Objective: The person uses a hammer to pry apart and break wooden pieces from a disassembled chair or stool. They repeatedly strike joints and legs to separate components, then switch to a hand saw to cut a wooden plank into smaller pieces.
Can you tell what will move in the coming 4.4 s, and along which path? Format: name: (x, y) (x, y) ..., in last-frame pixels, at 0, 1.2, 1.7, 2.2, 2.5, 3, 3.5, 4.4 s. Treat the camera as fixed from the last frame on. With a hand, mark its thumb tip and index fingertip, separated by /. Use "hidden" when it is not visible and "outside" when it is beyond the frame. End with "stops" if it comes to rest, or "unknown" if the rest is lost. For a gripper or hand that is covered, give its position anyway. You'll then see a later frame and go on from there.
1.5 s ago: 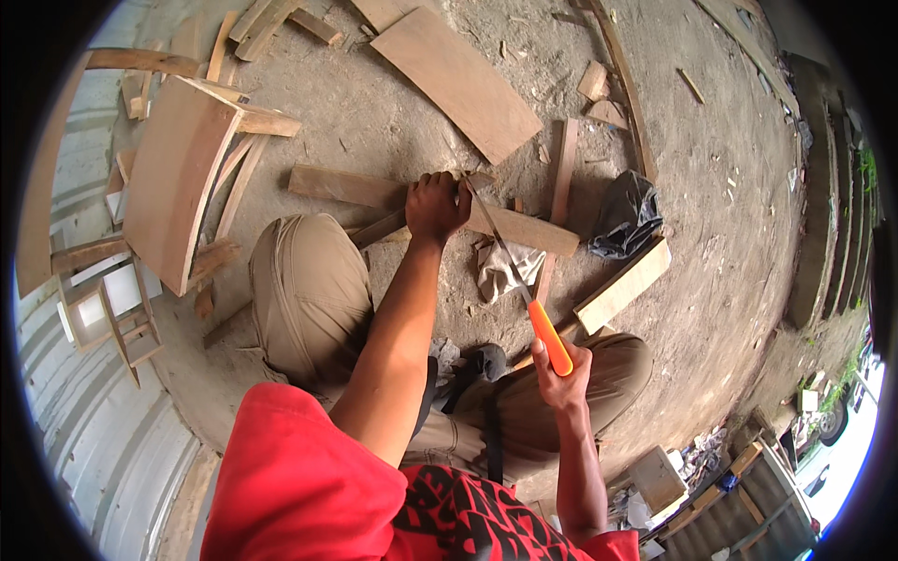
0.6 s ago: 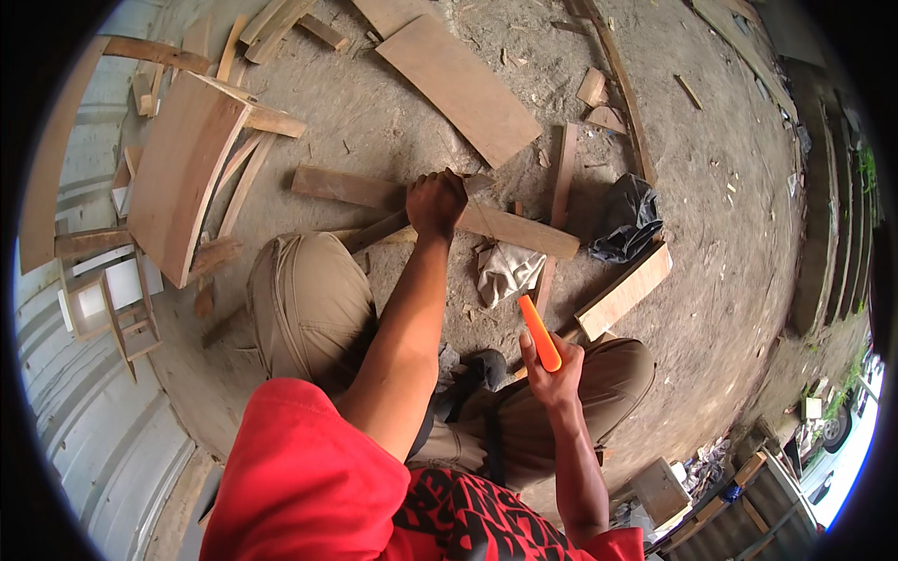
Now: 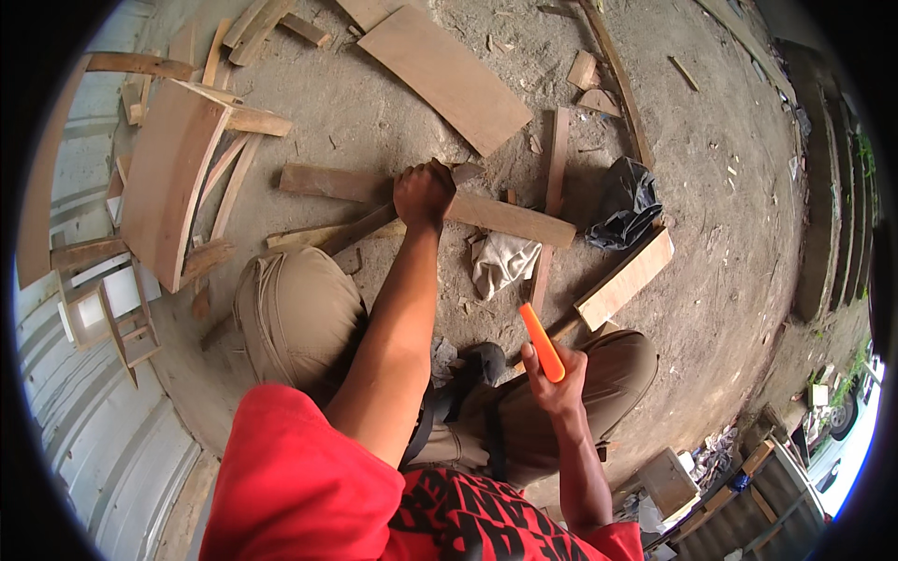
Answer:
hand saw with orange handle: (522, 300) (530, 312) (524, 308) (524, 305) (520, 300) (523, 302) (522, 307) (518, 279)

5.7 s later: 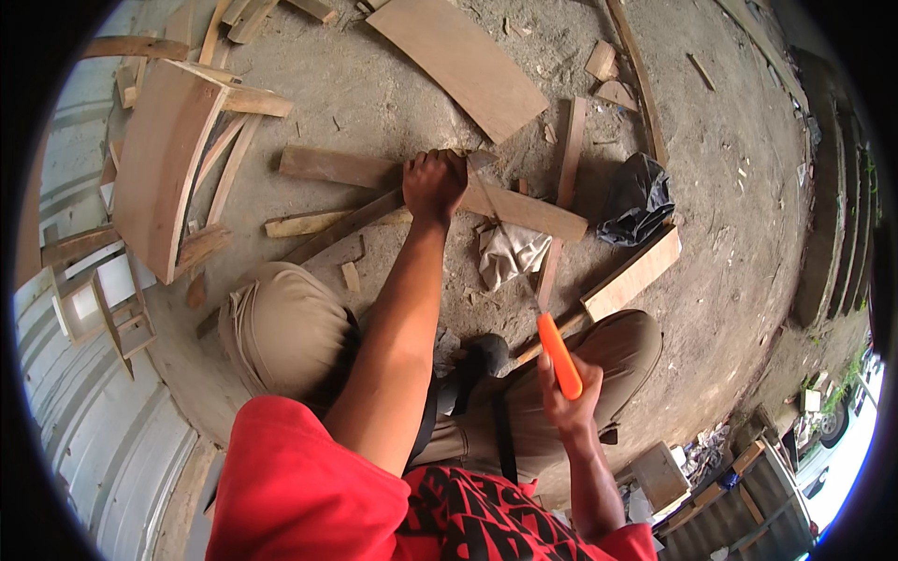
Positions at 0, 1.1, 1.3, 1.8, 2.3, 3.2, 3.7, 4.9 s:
hand saw with orange handle: (540, 310) (526, 266) (520, 255) (549, 251) (654, 282) (791, 414) (636, 357) (579, 298)
long dark wooden stick: (361, 217) (362, 212) (354, 212) (356, 202) (437, 193) (670, 146) (564, 82) (439, 131)
left hand: (448, 150)/(443, 162) (453, 148)/(449, 158) (452, 147)/(443, 145) (407, 140)/(403, 159) (565, 123)/(543, 138) (851, 228)/(819, 211) (668, 142)/(637, 132) (539, 208)/(529, 178)
right hand: (535, 340)/(545, 360) (529, 316)/(535, 326) (524, 300)/(531, 295) (544, 298)/(545, 298) (635, 320)/(618, 324) (755, 449)/(725, 451) (598, 408)/(573, 409) (546, 330)/(531, 338)

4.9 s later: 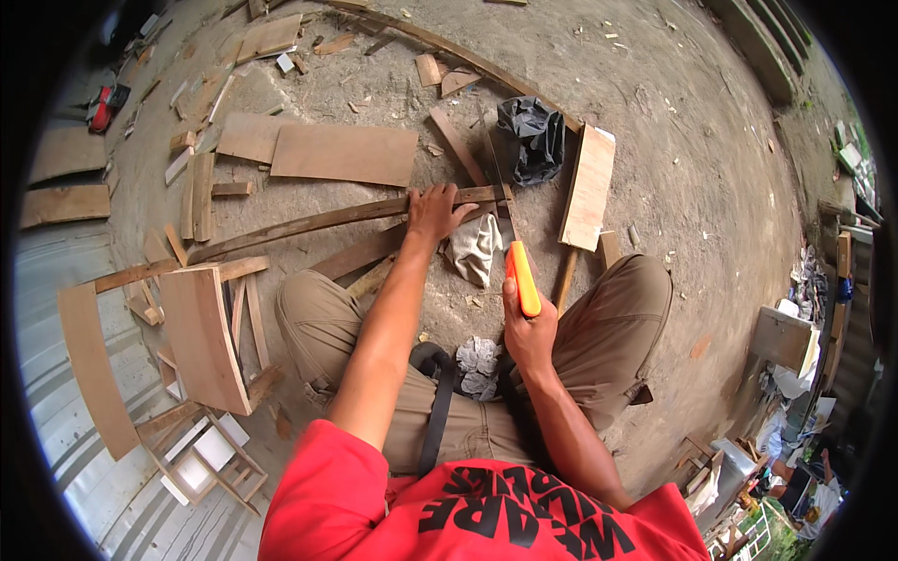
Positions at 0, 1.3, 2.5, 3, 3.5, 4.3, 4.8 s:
hand saw with orange handle: (515, 241) (583, 266) (563, 267) (557, 278) (570, 278) (569, 275) (573, 303)
long dark wooden stick: (362, 212) (397, 202) (403, 206) (407, 207) (422, 216) stops
black plastic bag: (530, 139) (521, 136) (446, 82) stops
left hand: (472, 207)/(449, 192) (506, 175)/(472, 158) (479, 177)/(468, 183) (470, 174)/(462, 181) (511, 187)/(494, 183) (498, 185)/(485, 186) (501, 190)/(486, 189)
right hand: (505, 282)/(508, 298) (572, 299)/(554, 311) (554, 299)/(552, 319) (549, 312)/(546, 331) (557, 311)/(554, 326) (564, 311)/(563, 331) (567, 329)/(567, 351)

